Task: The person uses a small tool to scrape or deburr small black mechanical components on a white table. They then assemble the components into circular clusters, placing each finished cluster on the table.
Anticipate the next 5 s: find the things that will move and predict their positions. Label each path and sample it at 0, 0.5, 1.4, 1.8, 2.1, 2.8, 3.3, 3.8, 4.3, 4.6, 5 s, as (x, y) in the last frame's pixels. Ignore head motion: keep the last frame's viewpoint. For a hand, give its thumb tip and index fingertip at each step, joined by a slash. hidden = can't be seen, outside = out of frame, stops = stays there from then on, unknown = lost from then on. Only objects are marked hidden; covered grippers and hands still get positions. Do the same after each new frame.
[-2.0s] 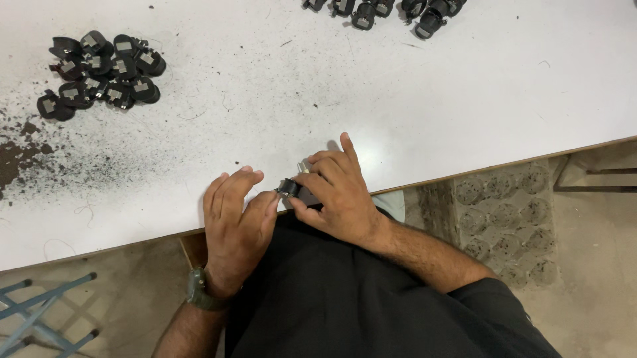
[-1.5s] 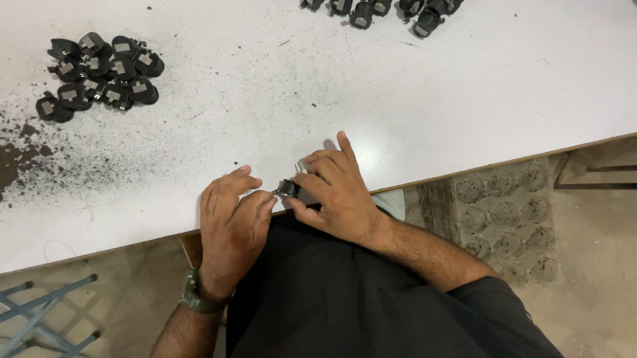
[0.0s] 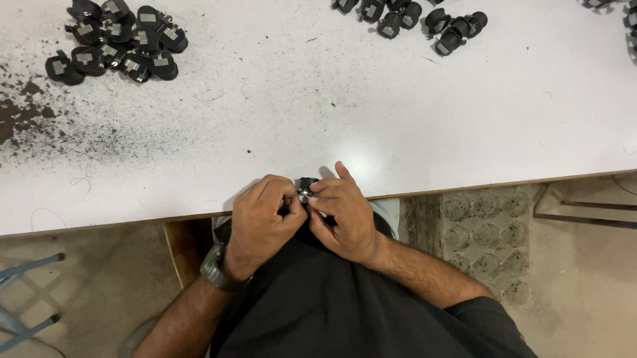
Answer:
small blade with taped handle: (314, 202) (314, 179) (284, 217) (316, 175) (343, 160) (347, 168) (392, 151) (367, 160) (359, 174) (357, 183) (357, 180)
small black coil: (308, 188) (340, 133) hidden hidden hidden hidden hidden hidden hidden hidden hidden
bunch of small black coils: (119, 42) (119, 42) (150, 21) outside outside stops
black stator with metal hub: hidden hidden hidden hidden hidden outside (308, 171) (324, 175) stops
left hand: (294, 195)/(290, 196) (278, 183)/(274, 180) (216, 57)/outside outside (289, 210)/(280, 146) outside (302, 211)/(325, 122) (327, 208)/(330, 134) (326, 178)/(322, 167) (329, 176)/(327, 165) (331, 175)/(329, 166)
right hand: (311, 208)/(314, 203) (333, 176)/(326, 167) (291, 225)/(294, 217) (323, 178)/(327, 176) (348, 167)/(345, 164) (353, 171)/(351, 169) (393, 162)/(391, 158) (366, 169)/(375, 155) (352, 174)/(357, 168) (347, 183)/(354, 172) (346, 179)/(352, 166)

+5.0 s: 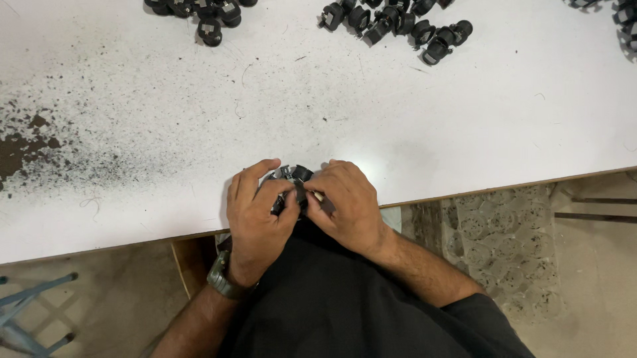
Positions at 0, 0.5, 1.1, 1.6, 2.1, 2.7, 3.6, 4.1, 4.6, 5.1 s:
small blade with taped handle: (317, 196) (316, 193) (321, 194) (319, 193) (327, 187) (327, 185) (326, 183) (323, 196) (312, 190) (314, 190)
black stator with metal hub: (289, 191) (290, 190) (292, 191) (294, 189) (297, 189) (297, 189) (302, 192) stops
left hand: (294, 192)/(290, 185) (296, 187)/(292, 187) (296, 189)/(291, 187) (294, 187)/(291, 187) (292, 184)/(281, 173) (287, 185)/(285, 173) (294, 192)/(297, 179) (290, 189)/(289, 178) (288, 193)/(288, 186) (293, 197)/(293, 190)
right hand: (307, 195)/(309, 184) (309, 194)/(311, 186) (313, 195)/(315, 185) (313, 195)/(313, 186) (319, 187)/(322, 180) (319, 186)/(322, 179) (317, 185)/(321, 175) (313, 199)/(315, 187) (310, 198)/(315, 191) (311, 198)/(315, 193)

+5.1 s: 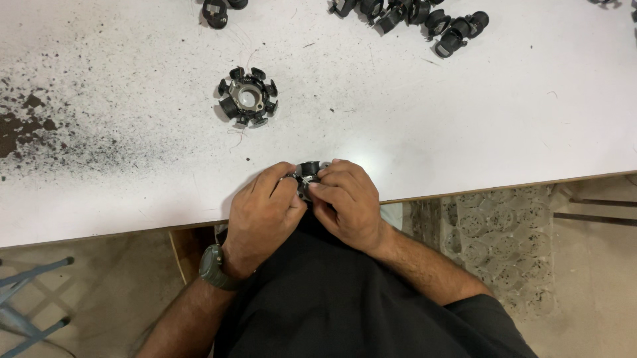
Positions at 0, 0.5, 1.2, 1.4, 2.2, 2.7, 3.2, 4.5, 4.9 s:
small blade with taped handle: (313, 185) (376, 142) (338, 169) (331, 170) (324, 178) (322, 176) (322, 178) (328, 170) (326, 178)
black stator with metal hub: (306, 187) (360, 137) (376, 120) stops
black stator with metal hub: (248, 96) (250, 99) (301, 174) (294, 173) (297, 171) (297, 170) (299, 169) (298, 172) (307, 176)
left hand: (292, 191)/(291, 184) (278, 120)/(215, 60) (313, 200)/(296, 147) (298, 175)/(289, 167) (299, 174)/(297, 162) (302, 172)/(299, 164) (300, 172)/(296, 168) (284, 170)/(287, 160) (295, 168)/(294, 156)
right hand: (309, 193)/(314, 188) (367, 144)/(370, 136) (337, 173)/(341, 165) (323, 168)/(325, 160) (318, 181)/(320, 171) (313, 176)/(316, 165) (314, 178)/(318, 165) (319, 171)/(325, 164) (317, 179)/(320, 167)

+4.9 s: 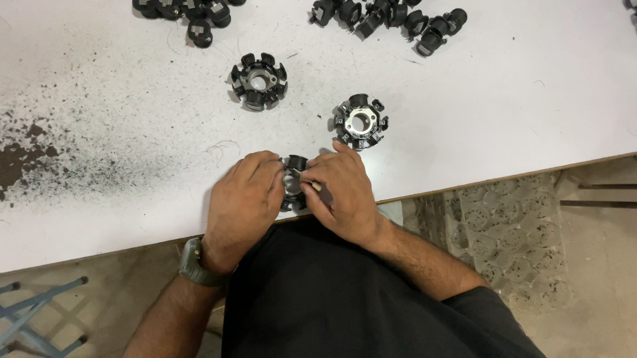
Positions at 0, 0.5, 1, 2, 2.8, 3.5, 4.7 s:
small blade with taped handle: (313, 183) (309, 186) (306, 188) (377, 145) (333, 180) (328, 181) (322, 192)
black stator with metal hub: (292, 183) (291, 184) (292, 183) (374, 124) stops
black stator with metal hub: (259, 81) (259, 81) (259, 81) (259, 81) (300, 190) (297, 187) (293, 186)
left hand: (281, 175)/(279, 164) (279, 178)/(275, 168) (276, 185)/(274, 180) (285, 154)/(257, 60) (305, 194)/(292, 183) (297, 190)/(292, 174) (296, 186)/(290, 183)
right hand: (304, 185)/(305, 173) (301, 189)/(300, 178) (298, 187)/(299, 178) (368, 143)/(371, 136) (323, 182)/(326, 173) (319, 184)/(322, 174) (313, 194)/(315, 184)

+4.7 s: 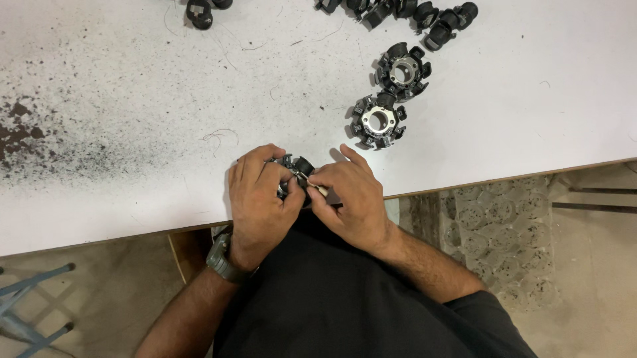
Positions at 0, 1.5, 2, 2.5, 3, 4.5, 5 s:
small blade with taped handle: (318, 188) (323, 173) (315, 187) (314, 191) (307, 182) (486, 138) (475, 136)
black stator with metal hub: (291, 182) (294, 187) (297, 188) (297, 188) (299, 185) (484, 74) (527, 47)
black stator with metal hub: hidden (207, 88) (207, 88) (207, 88) (207, 88) (207, 88) (208, 105)
left hand: (292, 181)/(287, 177) (286, 183)/(287, 172) (284, 180)/(283, 169) (281, 185)/(280, 177) (284, 184)/(281, 181) (483, 116)/(530, 30) (213, 147)/(235, 73)
right hand: (310, 190)/(312, 180) (314, 174)/(317, 169) (307, 188)/(308, 180) (307, 192)/(308, 184) (303, 190)/(307, 184) (488, 150)/(500, 146) (476, 148)/(489, 143)

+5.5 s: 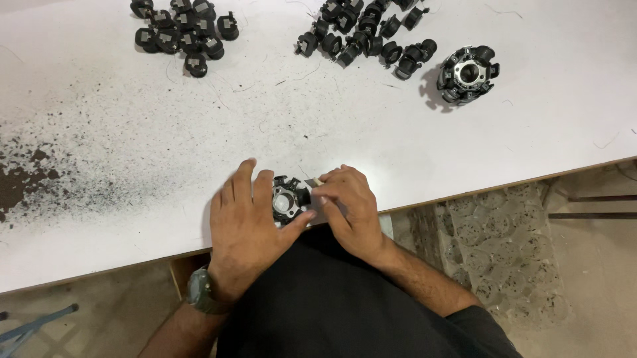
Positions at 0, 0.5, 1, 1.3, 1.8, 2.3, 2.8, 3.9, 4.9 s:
small blade with taped handle: (315, 184) (300, 170) (306, 201) (303, 198) (304, 196) (297, 189) (312, 191) (308, 200) (293, 193)
left hand: (308, 214)/(269, 176) (256, 222)/(245, 207) (285, 201)/(279, 192) (281, 194)/(278, 186) (287, 190)/(281, 189) (287, 193)/(282, 191) (285, 191)/(274, 180) (281, 192)/(280, 181) (253, 199)/(252, 193)
right hand: (325, 198)/(319, 190) (298, 192)/(299, 180) (301, 205)/(301, 191) (300, 202)/(296, 189) (298, 198)/(298, 187) (297, 198)/(295, 189) (305, 191)/(305, 184) (300, 204)/(300, 195) (295, 203)/(293, 198)

